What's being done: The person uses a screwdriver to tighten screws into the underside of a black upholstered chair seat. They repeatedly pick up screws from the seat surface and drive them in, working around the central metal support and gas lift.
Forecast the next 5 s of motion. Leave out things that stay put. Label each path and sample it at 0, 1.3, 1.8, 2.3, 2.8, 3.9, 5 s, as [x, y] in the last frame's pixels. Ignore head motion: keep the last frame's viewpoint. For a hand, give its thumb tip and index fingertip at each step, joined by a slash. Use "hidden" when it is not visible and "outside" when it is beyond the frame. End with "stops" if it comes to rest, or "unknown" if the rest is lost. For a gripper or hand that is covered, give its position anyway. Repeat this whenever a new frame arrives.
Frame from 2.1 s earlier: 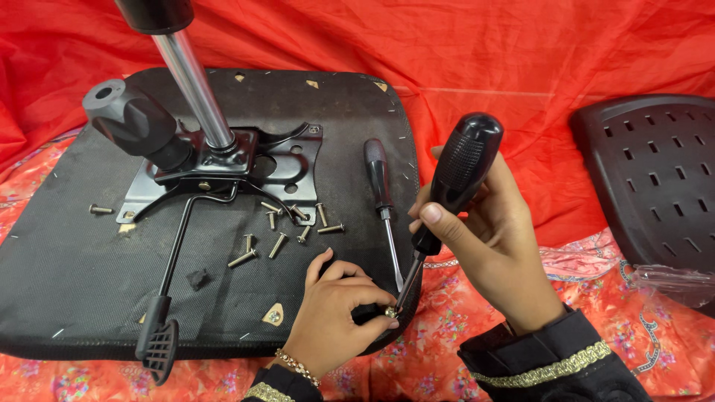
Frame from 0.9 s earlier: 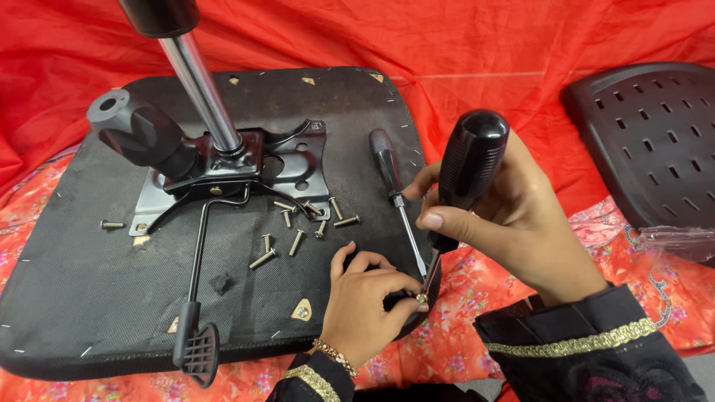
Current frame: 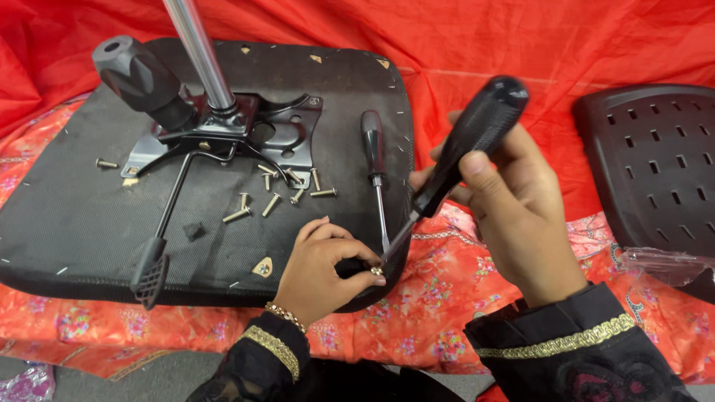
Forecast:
large black-handled screwdriver: [456, 162] [457, 162] [436, 170] [420, 170] [409, 172] [400, 181] [405, 174]
left hand: [381, 280]/[371, 268] [384, 290]/[371, 277] [384, 289]/[369, 276] [377, 284]/[377, 272] [411, 256]/[379, 194] [397, 216]/[395, 176] [379, 283]/[356, 258]
right hand: [471, 157]/[458, 132] [468, 159]/[465, 122] [438, 169]/[435, 145] [394, 188]/[396, 109] [385, 206]/[396, 138] [376, 214]/[390, 127] [375, 209]/[382, 141]

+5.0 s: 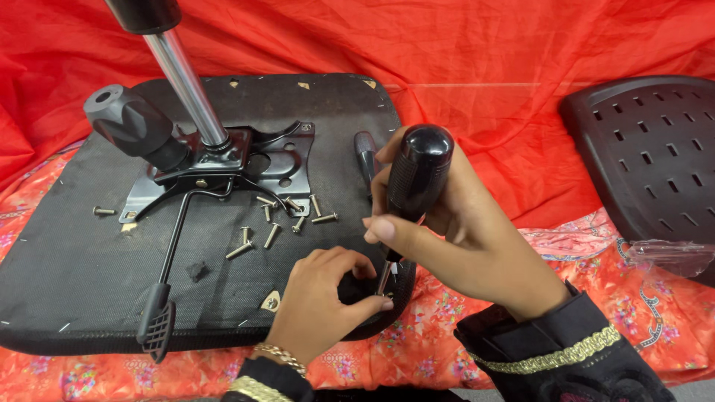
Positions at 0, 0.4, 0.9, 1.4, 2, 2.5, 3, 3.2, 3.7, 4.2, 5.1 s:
large black-handled screwdriver: [410, 195] [415, 213] [424, 197] [429, 204] [420, 205] [425, 203] [426, 207] [413, 203] [410, 208] [410, 210] [377, 213]
left hand: [389, 303]/[364, 278] [385, 306]/[383, 292] [387, 309]/[376, 298] [391, 310]/[374, 301] [392, 307]/[371, 297] [391, 317]/[380, 289] [380, 309]/[386, 296] [394, 312]/[371, 297] [392, 310]/[373, 286] [393, 314]/[375, 285] [387, 303]/[384, 289]
right hand: [382, 234]/[384, 164] [359, 253]/[384, 146] [425, 231]/[391, 147] [393, 234]/[415, 137] [388, 251]/[392, 169] [394, 249]/[398, 161] [367, 245]/[386, 182] [393, 255]/[374, 177] [391, 265]/[365, 187] [367, 252]/[368, 199] [369, 267]/[363, 205]

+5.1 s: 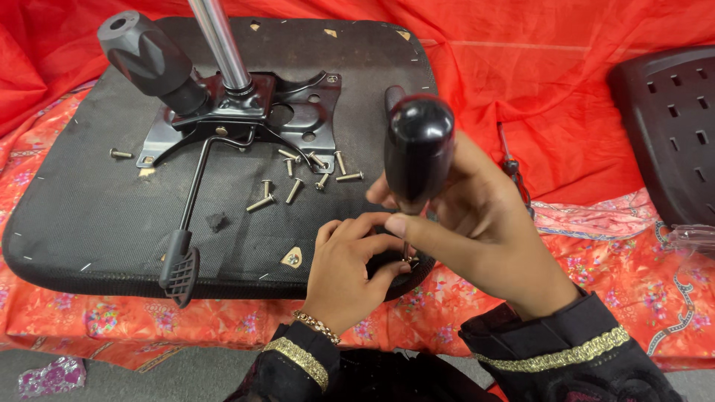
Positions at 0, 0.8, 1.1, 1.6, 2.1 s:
large black-handled screwdriver: [416, 168] [315, 213] [317, 190] [320, 160] [323, 136]
left hand: [407, 268]/[403, 254] [408, 265]/[417, 258] [409, 265]/[414, 255] [413, 263]/[415, 255] [412, 263]/[411, 260]
right hand: [402, 225]/[400, 158] [410, 205]/[416, 174] [293, 327]/[275, 282] [307, 280]/[330, 277] [382, 192]/[368, 192]

